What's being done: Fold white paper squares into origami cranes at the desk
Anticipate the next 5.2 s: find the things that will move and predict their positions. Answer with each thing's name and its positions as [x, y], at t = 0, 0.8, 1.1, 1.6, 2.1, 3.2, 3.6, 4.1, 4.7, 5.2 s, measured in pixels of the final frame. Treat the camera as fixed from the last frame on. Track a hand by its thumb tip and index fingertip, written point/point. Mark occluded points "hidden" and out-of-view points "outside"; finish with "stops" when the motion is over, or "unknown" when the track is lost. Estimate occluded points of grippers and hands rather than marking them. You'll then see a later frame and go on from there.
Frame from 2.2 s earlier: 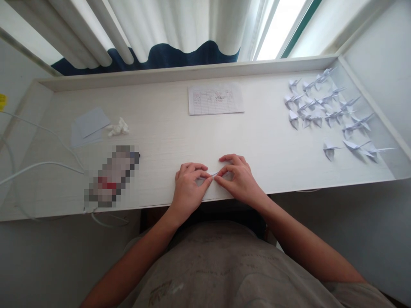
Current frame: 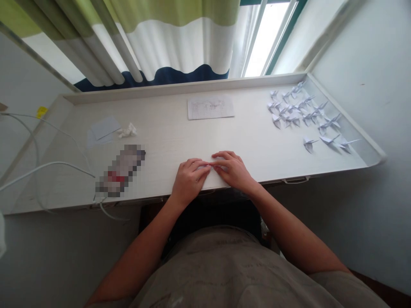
partly folded white paper crane: [211, 165] [210, 169] [214, 169] [214, 173] [213, 181] [213, 185] [213, 183] stops
left hand: [208, 171]/[212, 170] [210, 174]/[212, 166] [209, 174]/[212, 173] [214, 179]/[213, 177] [216, 185]/[213, 184] [219, 188]/[216, 186] [219, 188]/[216, 184] [219, 189]/[213, 181] [214, 185]/[214, 185] [216, 186]/[214, 185]
right hand: [215, 167]/[208, 166] [214, 169]/[209, 167] [217, 170]/[210, 166] [213, 177]/[211, 159] [212, 186]/[214, 181] [215, 188]/[212, 182] [215, 184]/[218, 178] [216, 185]/[215, 182] [214, 187]/[211, 186] [212, 192]/[214, 190]

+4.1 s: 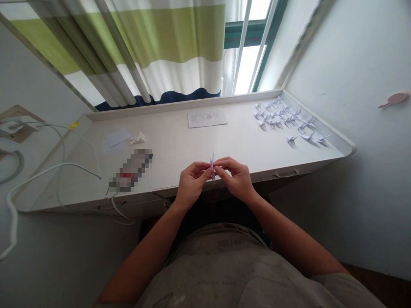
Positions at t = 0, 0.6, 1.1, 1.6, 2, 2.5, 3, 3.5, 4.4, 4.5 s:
partly folded white paper crane: [213, 167] [211, 167] [213, 166] [211, 165] [208, 165] [209, 166] [209, 168] [201, 161] [210, 169] [211, 170]
left hand: [216, 169]/[212, 167] [212, 168]/[212, 170] [214, 169]/[212, 170] [212, 171]/[212, 171] [210, 170]/[211, 171] [208, 168]/[206, 166] [213, 167]/[209, 165] [206, 158]/[203, 162] [215, 166]/[212, 170] [216, 167]/[213, 171]
right hand: [214, 167]/[213, 167] [212, 169]/[210, 170] [211, 174]/[213, 173] [213, 172]/[213, 172] [212, 172]/[212, 170] [211, 169]/[214, 168] [208, 168]/[210, 168] [203, 162]/[202, 161] [214, 178]/[210, 178] [214, 178]/[212, 180]

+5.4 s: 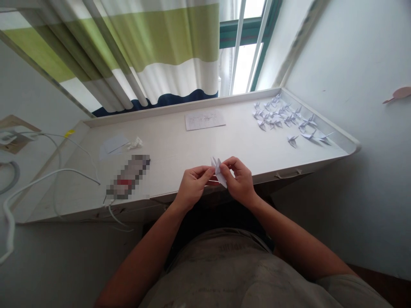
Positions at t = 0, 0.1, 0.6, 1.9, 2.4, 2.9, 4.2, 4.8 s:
left hand: [219, 167]/[220, 173] [222, 171]/[221, 174] [222, 172]/[221, 174] [220, 172]/[221, 180] [222, 172]/[223, 179] [218, 166]/[216, 172] [215, 176]/[215, 172] [211, 168]/[214, 173]
right hand: [221, 166]/[221, 170] [221, 166]/[221, 170] [218, 169]/[218, 167] [217, 172]/[220, 173] [217, 171]/[218, 172] [214, 176]/[216, 172] [216, 172]/[222, 167] [223, 172]/[217, 165]

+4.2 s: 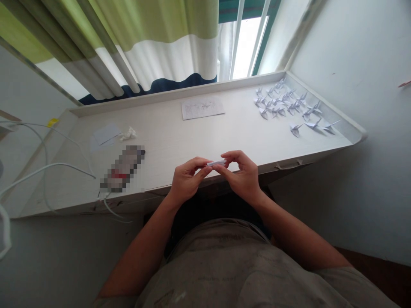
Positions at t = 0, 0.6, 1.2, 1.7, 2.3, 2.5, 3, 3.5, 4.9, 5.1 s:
partly folded white paper crane: [216, 163] [214, 164] [215, 166] [214, 165] [212, 163] [214, 164] [213, 161] [210, 160] [207, 159] [206, 159]
left hand: [214, 168]/[213, 164] [209, 160]/[212, 165] [212, 163]/[213, 165] [212, 165]/[210, 164] [210, 163]/[206, 163] [209, 163]/[211, 164] [215, 168]/[213, 166] [210, 165]/[210, 163] [212, 162]/[202, 165] [212, 163]/[201, 166]
right hand: [214, 165]/[221, 158] [221, 164]/[215, 156] [220, 167]/[213, 162] [218, 163]/[212, 165] [210, 169]/[210, 166] [212, 168]/[213, 165] [213, 165]/[214, 164] [212, 163]/[213, 161] [209, 160]/[209, 159] [206, 163]/[208, 161]

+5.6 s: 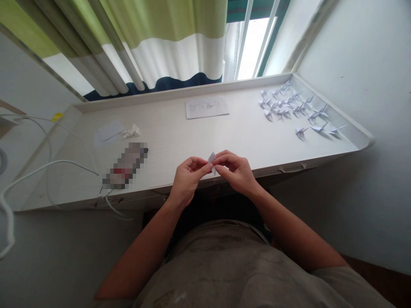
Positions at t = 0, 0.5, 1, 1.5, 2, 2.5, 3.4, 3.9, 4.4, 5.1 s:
left hand: [214, 165]/[206, 165] [214, 165]/[209, 163] [215, 163]/[209, 163] [220, 172]/[218, 161] [214, 162]/[212, 161] [218, 165]/[216, 163] [214, 162]/[213, 162] [213, 162]/[210, 164] [211, 161]/[206, 162] [215, 165]/[210, 167]
right hand: [212, 166]/[213, 168] [211, 166]/[215, 160] [214, 163]/[218, 158] [214, 159]/[220, 157] [213, 163]/[210, 154] [215, 160]/[210, 155] [217, 168]/[209, 165] [212, 166]/[213, 165] [208, 167]/[213, 167] [214, 159]/[214, 161]

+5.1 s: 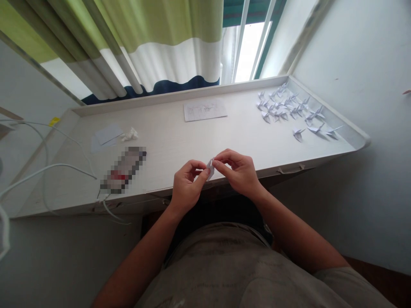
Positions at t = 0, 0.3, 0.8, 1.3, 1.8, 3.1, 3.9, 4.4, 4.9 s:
left hand: [213, 168]/[208, 169] [217, 167]/[212, 166] [217, 171]/[217, 170] [219, 171]/[219, 171] [219, 170]/[216, 172] [219, 169]/[212, 170] [213, 167]/[214, 170] [221, 172]/[216, 172] [214, 168]/[216, 170]
right hand: [212, 162]/[213, 164] [211, 163]/[211, 163] [215, 168]/[215, 168] stops

